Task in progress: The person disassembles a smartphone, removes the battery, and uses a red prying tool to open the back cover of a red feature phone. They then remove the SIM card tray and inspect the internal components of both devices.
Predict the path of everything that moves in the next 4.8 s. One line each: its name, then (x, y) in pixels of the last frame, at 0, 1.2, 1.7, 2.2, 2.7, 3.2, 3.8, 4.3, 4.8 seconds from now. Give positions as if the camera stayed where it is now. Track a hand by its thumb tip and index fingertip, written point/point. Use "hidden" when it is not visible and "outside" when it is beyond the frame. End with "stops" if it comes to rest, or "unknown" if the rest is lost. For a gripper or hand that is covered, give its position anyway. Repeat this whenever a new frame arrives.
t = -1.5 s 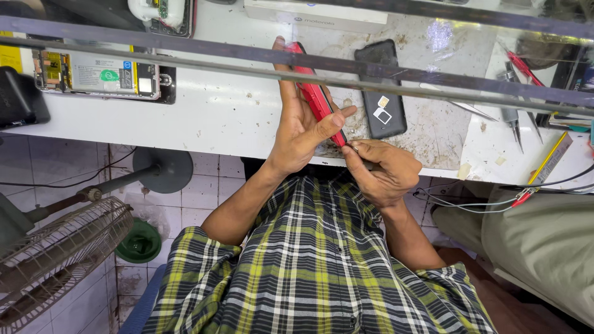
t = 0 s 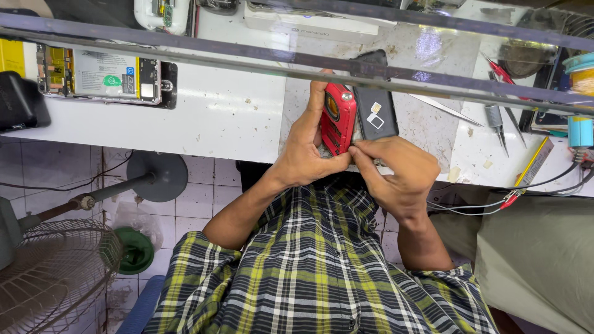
red feature phone: (338, 119) (341, 122) (352, 132) (347, 132) (351, 132) (341, 115) (329, 143) (331, 145) (333, 146)
gray precision screwdriver: (494, 113) (494, 113) (494, 113) (494, 113) (494, 113) (494, 113) (491, 110) (459, 110) (387, 130)
small metal prying blade: (354, 146) (377, 132) (379, 129) (378, 133) (385, 129) (419, 115) (423, 124) stops
left hand: (351, 155)/(323, 72) (349, 137)/(354, 87) (353, 141)/(372, 102) (349, 142)/(376, 109) (348, 142)/(383, 107) (345, 120)/(372, 95) (308, 153)/(344, 125) (311, 160)/(345, 126) (314, 163)/(347, 126)
right hand: (357, 149)/(361, 143) (377, 130)/(386, 127) (380, 134)/(387, 125) (379, 135)/(381, 128) (386, 128)/(393, 124) (421, 114)/(425, 106) (480, 112)/(491, 102) (452, 110)/(491, 93) (391, 124)/(404, 102)

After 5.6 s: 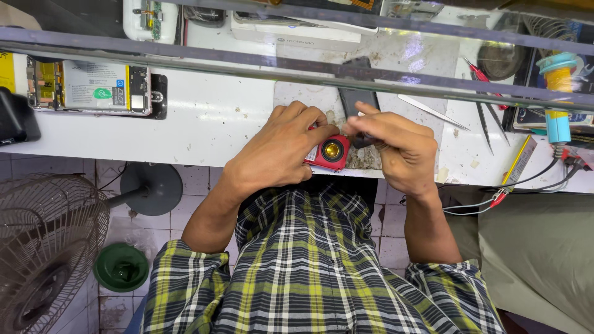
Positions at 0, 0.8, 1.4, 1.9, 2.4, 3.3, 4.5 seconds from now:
red feature phone: (323, 150) (322, 152) (321, 152) (316, 150) (311, 130) (332, 126) (289, 132)
black phone front cover: hidden hidden hidden hidden (332, 136) (361, 129) (368, 111)
gray precision screwdriver: (362, 137) (360, 130) (371, 136) (407, 118) (451, 126) (480, 100) (480, 100)
left hand: (304, 167)/(334, 133) (303, 169)/(332, 133) (300, 169)/(330, 133) (295, 169)/(328, 131) (316, 146)/(324, 104) (335, 137)/(332, 87) (257, 109)/(292, 105)
right hand: (365, 134)/(351, 123) (360, 138)/(355, 122) (351, 142)/(351, 119) (406, 120)/(418, 107) (435, 120)/(453, 125) (331, 176)/(357, 133) (375, 121)/(380, 113)

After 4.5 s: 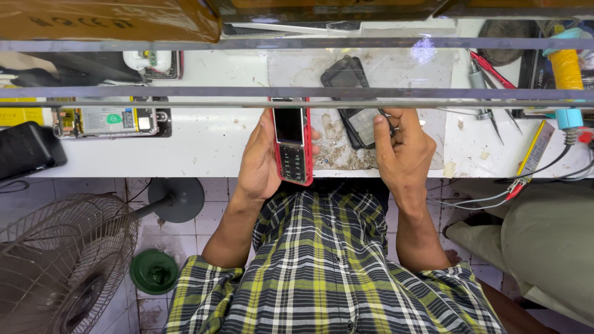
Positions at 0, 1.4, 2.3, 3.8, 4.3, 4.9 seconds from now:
red feature phone: (291, 137) (329, 123) (306, 125) (312, 151) (314, 162) (313, 158)
black phone front cover: (364, 111) (364, 92) stops
left hand: (259, 118)/(293, 110) (326, 146)/(315, 93) (273, 110)/(313, 91) (262, 130)/(333, 106) (260, 136)/(335, 103) (255, 143)/(319, 101)
right hand: (379, 118)/(383, 109) (353, 152)/(346, 132) (333, 183)/(355, 150) (349, 190)/(364, 176) (339, 201)/(356, 187) (340, 199)/(352, 183)

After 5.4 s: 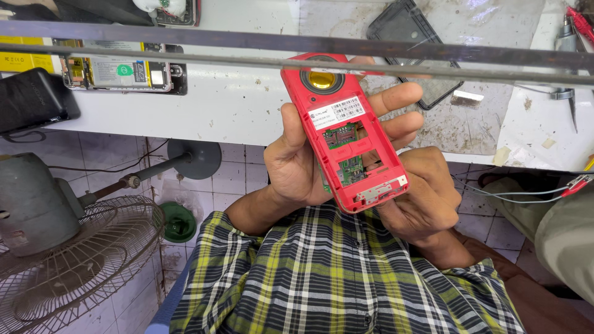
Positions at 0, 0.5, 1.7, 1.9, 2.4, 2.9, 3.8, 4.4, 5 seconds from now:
red feature phone: (344, 132) (343, 133) (343, 129) (341, 129) (340, 127) (338, 124) (345, 124) (390, 93) (387, 100)
left hand: (282, 107)/(368, 64) (284, 104)/(372, 63) (284, 103)/(371, 62) (283, 102)/(369, 60) (282, 100)/(367, 61) (280, 100)/(360, 61) (304, 139)/(346, 59) (369, 121)/(363, 53) (366, 127)/(364, 63)
right hand: (363, 176)/(379, 163) (358, 181)/(379, 166) (366, 187)/(383, 179) (366, 189)/(381, 182) (364, 185)/(380, 177) (364, 182)/(380, 172) (386, 172)/(422, 148) (405, 139)/(420, 109) (406, 139)/(415, 111)

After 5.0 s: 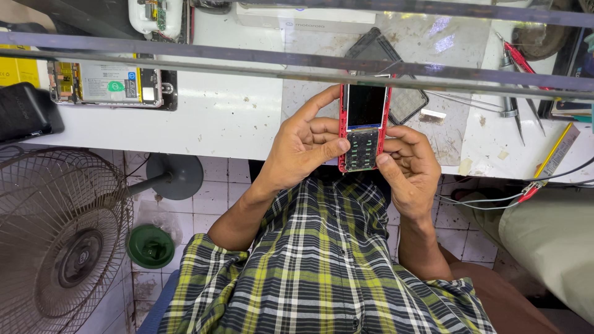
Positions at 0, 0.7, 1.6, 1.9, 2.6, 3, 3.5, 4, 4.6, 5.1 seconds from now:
red feature phone: (365, 119) (344, 126) (341, 127) (346, 128) (345, 127) (346, 126) (347, 126) stops
small metal prying blade: (432, 116) (432, 116) (366, 150) (355, 177) (353, 175) (353, 173) (352, 175) (375, 173) (370, 173) (359, 177)
left hand: (346, 143)/(342, 86) (337, 147)/(311, 81) (351, 182)/(346, 122) (354, 182)/(349, 123) (354, 181)/(359, 136) (355, 180)/(359, 136) (355, 179)/(360, 136) (358, 182)/(361, 137) stops
right hand: (382, 155)/(390, 130) (394, 138)/(398, 133) (374, 155)/(376, 145) (366, 177)/(368, 179) (366, 179)/(362, 177) (365, 181)/(360, 176) (364, 180)/(362, 178) (377, 176)/(384, 172) (379, 170)/(384, 168) (369, 178)/(369, 178)

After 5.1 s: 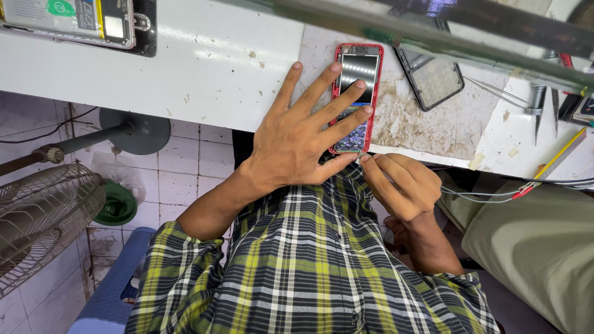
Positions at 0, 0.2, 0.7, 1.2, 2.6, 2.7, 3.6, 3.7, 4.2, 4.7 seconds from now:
small metal prying blade: (362, 158) (362, 158) (362, 155) (362, 155) (419, 122) (419, 122) hidden hidden hidden hidden
left hand: (356, 160)/(368, 114) (356, 160)/(368, 115) (357, 158)/(368, 114) (358, 156)/(368, 112) (355, 149)/(367, 113) (355, 151)/(368, 113) (357, 154)/(363, 120) (357, 154)/(362, 120) (359, 165)/(370, 118) (348, 147)/(371, 109)
right hand: (366, 157)/(368, 158) (370, 156)/(367, 157) (368, 154)/(365, 153) (366, 154)/(366, 155) (367, 152)/(367, 144) (373, 154)/(369, 143) (366, 132)/(370, 123) (365, 130)/(370, 122) (370, 124)/(375, 118) (368, 135)/(368, 125)

